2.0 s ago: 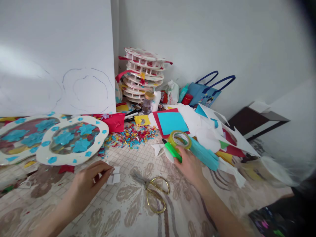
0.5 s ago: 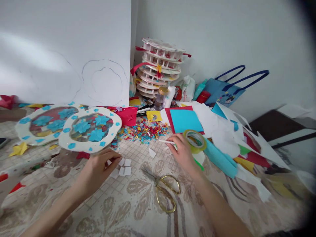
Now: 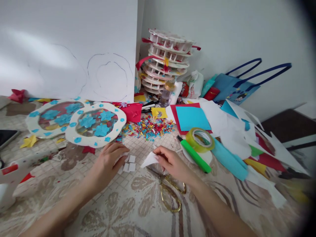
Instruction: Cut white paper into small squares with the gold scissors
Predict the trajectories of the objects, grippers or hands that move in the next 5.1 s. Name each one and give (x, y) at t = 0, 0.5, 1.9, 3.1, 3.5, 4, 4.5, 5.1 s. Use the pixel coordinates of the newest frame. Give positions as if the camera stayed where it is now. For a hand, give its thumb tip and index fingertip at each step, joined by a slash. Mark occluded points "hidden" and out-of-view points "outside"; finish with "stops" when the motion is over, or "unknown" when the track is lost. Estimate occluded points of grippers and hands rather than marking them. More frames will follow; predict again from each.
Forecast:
white paper piece: (150, 160) (150, 169) (143, 181) (142, 183) (142, 183) (144, 179) stops
small white paper square: (126, 158) (122, 154) (144, 171) (142, 172) (142, 173) (145, 168) stops
left hand: (126, 155)/(131, 152) (120, 154)/(128, 152) (141, 175)/(147, 167) (143, 176)/(146, 167) (145, 178)/(143, 174) (143, 169)/(145, 169) stops
right hand: (156, 158)/(154, 159) (156, 163)/(152, 161) (147, 169)/(148, 167) (149, 168)/(147, 170) (145, 173)/(148, 171) (146, 171)/(150, 169) (148, 168)/(149, 168) (148, 165)/(149, 165)

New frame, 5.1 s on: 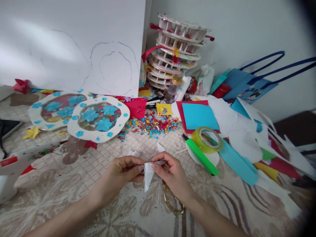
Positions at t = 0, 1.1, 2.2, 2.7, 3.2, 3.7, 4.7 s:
gold scissors: (172, 199) (172, 199) (172, 199) (172, 199) (172, 199) (172, 199) (167, 164)
white paper piece: (148, 176) (149, 175) (150, 172) (149, 172) (150, 171) (145, 158) (137, 135)
small white paper square: (148, 166) (149, 166) (148, 166) (147, 166) (147, 165) (140, 156) (132, 134)
left hand: (148, 168)/(147, 167) (149, 172)/(149, 167) (149, 171)/(146, 166) (150, 173)/(147, 171) (151, 171)/(146, 170) (141, 159)/(139, 160) (132, 136)/(130, 139)
right hand: (151, 164)/(152, 164) (150, 165)/(153, 164) (152, 167)/(156, 162) (153, 166)/(156, 163) (153, 165)/(157, 160) (171, 153)/(167, 153) (167, 175)/(167, 169)

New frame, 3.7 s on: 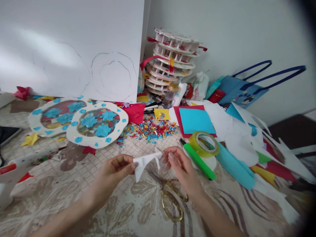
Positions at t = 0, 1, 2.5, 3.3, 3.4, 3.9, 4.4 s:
gold scissors: (170, 195) (165, 170) (157, 184) stops
white paper piece: (143, 164) (135, 141) (148, 161) stops
small white paper square: (138, 161) (130, 140) (143, 156) stops
left hand: (139, 164)/(137, 166) (131, 142)/(128, 144) (144, 157)/(141, 161) stops
right hand: (168, 158)/(165, 158) (165, 181)/(165, 174) (157, 192)/(152, 194) (158, 192)/(152, 196) (158, 193)/(152, 196) (152, 190)/(154, 197) (146, 190)/(152, 197)

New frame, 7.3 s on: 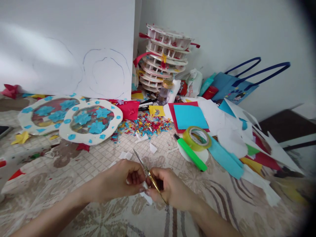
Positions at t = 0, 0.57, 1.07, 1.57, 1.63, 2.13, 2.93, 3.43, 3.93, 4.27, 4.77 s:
gold scissors: (151, 178) (157, 168) (147, 177) (148, 177) (148, 177) (148, 178) (161, 165) (153, 177) stops
white paper piece: (146, 194) (138, 145) (142, 151) (142, 152) (142, 152) (144, 153) (138, 152) (130, 148) (129, 153) stops
small white paper square: hidden (131, 144) (138, 151) (139, 152) (139, 152) (141, 153) (138, 152) (130, 148) (129, 153) stops
small white paper scrap: (153, 148) (153, 148) (153, 148) (153, 148) (153, 148) (153, 148) (153, 148) (153, 148) (153, 148) (152, 148) (164, 142)
left hand: (143, 187)/(144, 187) (131, 144)/(130, 147) (138, 150)/(135, 153) (139, 152)/(137, 154) (139, 152)/(137, 154) (141, 151)/(139, 155) (136, 150)/(135, 151) (129, 148)/(129, 147) (128, 153)/(130, 151) stops
right hand: (148, 192)/(152, 189) (159, 170)/(147, 177) (146, 182)/(141, 188) (146, 182)/(142, 188) (147, 182)/(143, 189) (144, 183)/(141, 191) (154, 168)/(160, 175) (153, 157)/(149, 155) (152, 136)/(149, 136) (154, 154)/(154, 145) (168, 145)/(167, 146)

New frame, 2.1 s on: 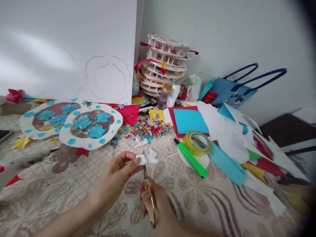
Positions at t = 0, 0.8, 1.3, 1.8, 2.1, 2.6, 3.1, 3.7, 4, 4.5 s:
gold scissors: (147, 186) (161, 171) (152, 184) stops
white paper piece: (143, 159) (138, 158) (130, 154) (128, 158) (130, 159) (130, 159) stops
small white paper square: (140, 159) (138, 158) (129, 154) (127, 159) (129, 159) (129, 159) (131, 160) stops
small white paper scrap: (152, 152) (152, 152) (152, 152) (152, 152) (152, 153) (164, 147) (170, 156) (171, 174) (175, 180) hidden
left hand: (141, 157)/(138, 160) (136, 155)/(134, 157) (129, 153)/(129, 153) (128, 159)/(130, 156) (128, 159)/(131, 157) stops
right hand: (144, 190)/(141, 199) (154, 174)/(160, 181) (152, 162)/(149, 160) (152, 141)/(149, 141) (153, 159)/(154, 150) (168, 150)/(167, 151) (179, 161)/(171, 157) (172, 204)/(166, 173) (174, 188)/(172, 180) unknown

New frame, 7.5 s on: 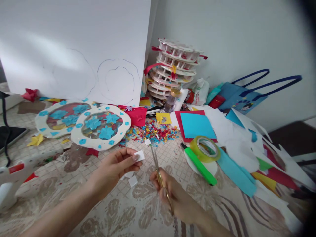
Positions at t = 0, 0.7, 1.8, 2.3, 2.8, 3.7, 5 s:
gold scissors: (160, 179) (154, 185) (153, 184) (168, 176) stops
left hand: (140, 156)/(138, 157) (140, 157)/(139, 158) (140, 157)/(138, 158) (141, 158)/(138, 157) (132, 159)/(137, 153) (131, 156)/(133, 158) (132, 158)/(134, 162)
right hand: (154, 188)/(153, 186) (147, 194)/(153, 195) (146, 190)/(151, 196) (167, 182)/(171, 182) (156, 147)/(148, 142) (165, 136)/(163, 138) (163, 138)/(163, 139)

